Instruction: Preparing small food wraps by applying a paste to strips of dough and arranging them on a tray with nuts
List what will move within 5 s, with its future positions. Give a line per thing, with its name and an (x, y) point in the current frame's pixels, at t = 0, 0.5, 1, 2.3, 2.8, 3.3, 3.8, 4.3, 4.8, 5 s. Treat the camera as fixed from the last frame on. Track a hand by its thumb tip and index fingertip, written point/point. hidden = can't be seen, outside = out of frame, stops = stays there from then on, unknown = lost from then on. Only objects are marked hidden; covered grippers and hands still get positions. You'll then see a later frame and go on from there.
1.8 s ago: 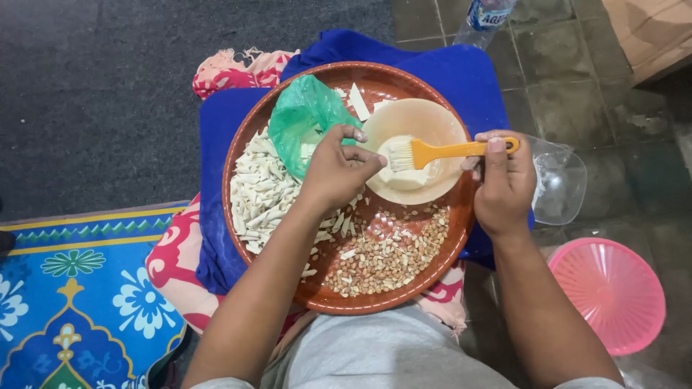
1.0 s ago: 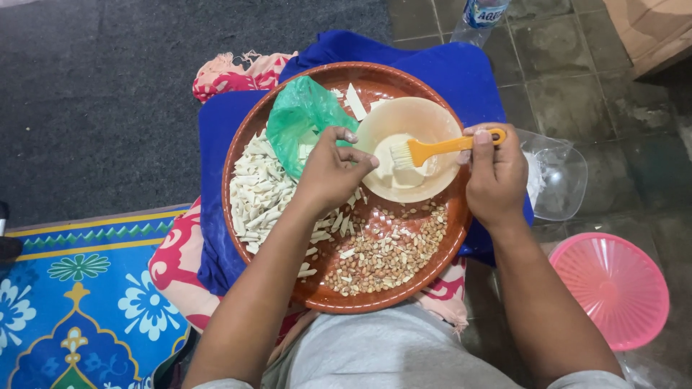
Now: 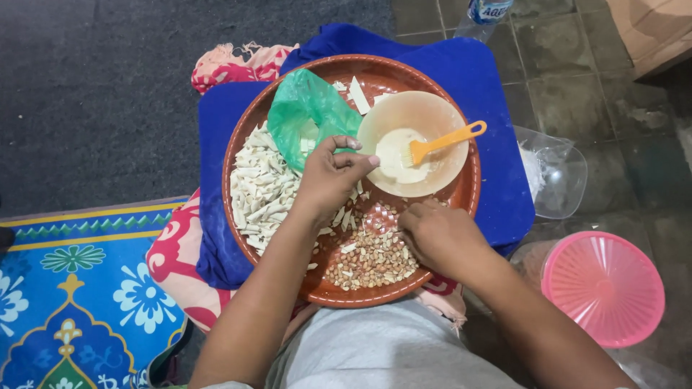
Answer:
small pale dough wrapper: (388, 162) (390, 170) (396, 185) (404, 186) (400, 186) (401, 184) (404, 189) (402, 176) stops
left hand: (375, 160)/(358, 148) (379, 168)/(359, 161) (389, 183)/(367, 178) (398, 189)/(374, 170) (390, 186)/(365, 166) (393, 188)/(362, 168) (399, 192)/(360, 169) (393, 175)/(362, 163) (401, 178)/(372, 162) (402, 180)/(373, 158)
right hand: (407, 235)/(408, 227) (411, 221)/(407, 212) (406, 184)/(411, 181) (408, 190)/(411, 183) (406, 190)/(407, 178) (406, 191)/(405, 188) (410, 200)/(404, 189) (411, 192)/(404, 177) (414, 189)/(407, 176) (417, 188)/(410, 178)

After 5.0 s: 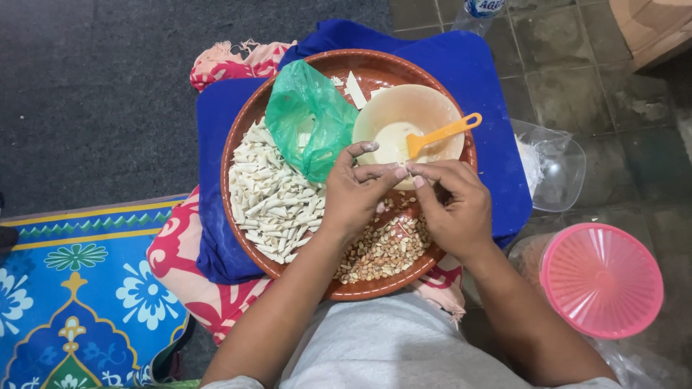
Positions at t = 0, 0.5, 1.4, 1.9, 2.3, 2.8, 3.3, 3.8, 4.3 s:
left hand: (402, 171)/(372, 150) (401, 174)/(372, 152) (404, 182)/(375, 147) (406, 183)/(373, 151) (404, 182)/(372, 154) (404, 183)/(372, 149) (390, 162)/(361, 149) (395, 171)/(367, 154) (402, 176)/(375, 150)
right hand: (417, 179)/(411, 168) (417, 179)/(412, 173) (423, 180)/(421, 175) (422, 181)/(421, 177) (419, 182)/(418, 177) (420, 179)/(416, 173) (415, 185)/(402, 171) (417, 185)/(410, 167) (417, 189)/(413, 167)

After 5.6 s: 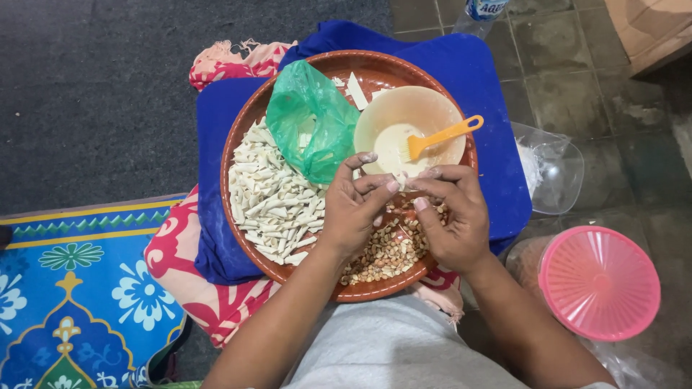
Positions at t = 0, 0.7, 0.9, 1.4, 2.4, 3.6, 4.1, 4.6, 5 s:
small pale dough wrapper: (402, 183) (392, 197) (395, 199) (349, 179) hidden hidden hidden hidden hidden
small pale dough wrapper: hidden hidden hidden hidden hidden hidden (301, 121) (298, 118) (358, 135)
left hand: (394, 185)/(373, 158) (393, 202)/(365, 172) (390, 204)/(361, 172) (346, 188)/(315, 160) (282, 223)/(276, 218) (313, 136)/(315, 135) (302, 130)/(307, 124) (286, 124)/(286, 114) (345, 131)/(347, 125)
right hand: (417, 201)/(412, 183) (405, 206)/(392, 188) (407, 200)/(391, 179) (405, 202)/(388, 189) (418, 209)/(404, 196) (399, 231)/(385, 216) (401, 231)/(387, 216) (463, 181)/(473, 158) (448, 138)/(455, 120)

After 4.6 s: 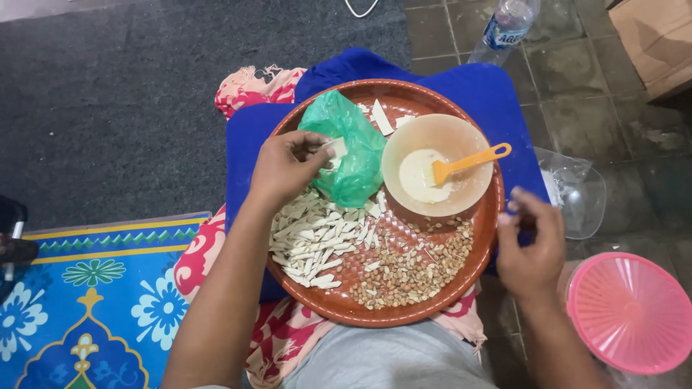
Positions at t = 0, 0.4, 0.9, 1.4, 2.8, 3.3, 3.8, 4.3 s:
orange pastry brush: (465, 162) (464, 166) (468, 164) (477, 160) (490, 166) (484, 154) stops
small pale dough wrapper: (337, 148) (398, 165) (413, 172) (419, 176) stops
left hand: (327, 155)/(325, 145) (386, 162)/(386, 156) (395, 172)/(398, 154) (402, 170)/(399, 137) (400, 167)/(399, 131) (407, 168)/(397, 138) (407, 167)/(396, 139) (415, 168)/(396, 143)
right hand: (505, 212)/(516, 190) (487, 168)/(494, 150) (487, 160)/(489, 154) (518, 149)/(505, 148) (514, 157)/(508, 156) (447, 214)/(454, 204) (423, 242)/(427, 239) (438, 192)/(441, 180)

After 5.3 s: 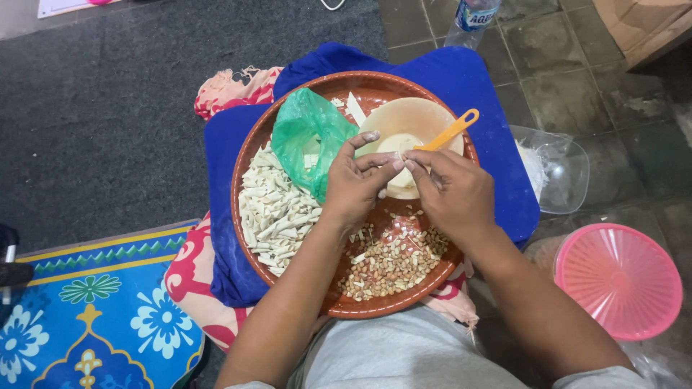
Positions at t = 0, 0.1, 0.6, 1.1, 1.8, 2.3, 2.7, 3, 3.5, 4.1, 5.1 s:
small pale dough wrapper: (402, 159) (403, 158) (403, 158) (408, 155) (409, 156) (415, 168) (412, 165) (409, 164) (408, 163) (406, 161) (374, 174)
left hand: (398, 164)/(375, 140) (400, 163)/(375, 139) (399, 160)/(374, 139) (401, 162)/(375, 135) (402, 162)/(371, 137) (410, 172)/(376, 137) (407, 167)/(374, 134) (403, 167)/(375, 132) (401, 164)/(374, 135) (397, 162)/(372, 138) (370, 175)/(350, 142)
right hand: (409, 164)/(404, 160) (414, 166)/(403, 158) (414, 172)/(403, 156) (416, 161)/(418, 152) (418, 165)/(417, 161) (431, 179)/(416, 171) (436, 187)/(416, 165) (436, 187)/(418, 167) (425, 179)/(417, 165) (423, 181)/(415, 165) (430, 185)/(424, 171)

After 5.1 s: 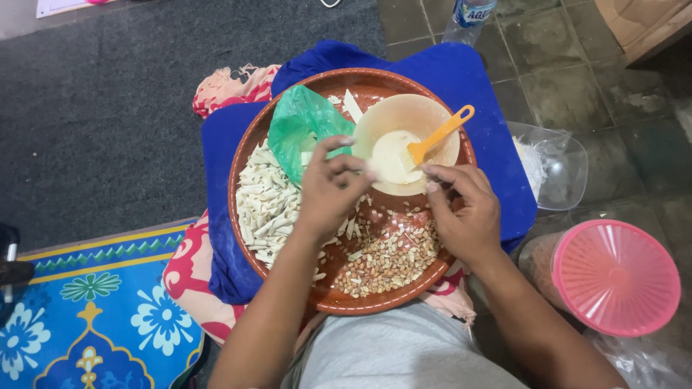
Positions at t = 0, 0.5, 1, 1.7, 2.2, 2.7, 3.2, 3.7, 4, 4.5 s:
small pale dough wrapper: (375, 173) (251, 229) (259, 250) hidden hidden hidden hidden hidden hidden hidden
left hand: (371, 173)/(351, 141) (247, 231)/(234, 215) (259, 259)/(249, 247) (245, 257)/(238, 251) (257, 203)/(248, 188) (311, 148)/(317, 148) (306, 138)/(306, 143) (305, 138)/(307, 134) (306, 142)/(310, 141) (293, 162)/(287, 153)
right hand: (431, 184)/(426, 170) (423, 218)/(416, 209) (415, 226)/(407, 215) (412, 223)/(405, 213) (412, 224)/(406, 215) (418, 229)/(411, 217) (419, 227)/(413, 218) (422, 231)/(413, 223) (424, 230)/(416, 222) (415, 233)/(413, 223)

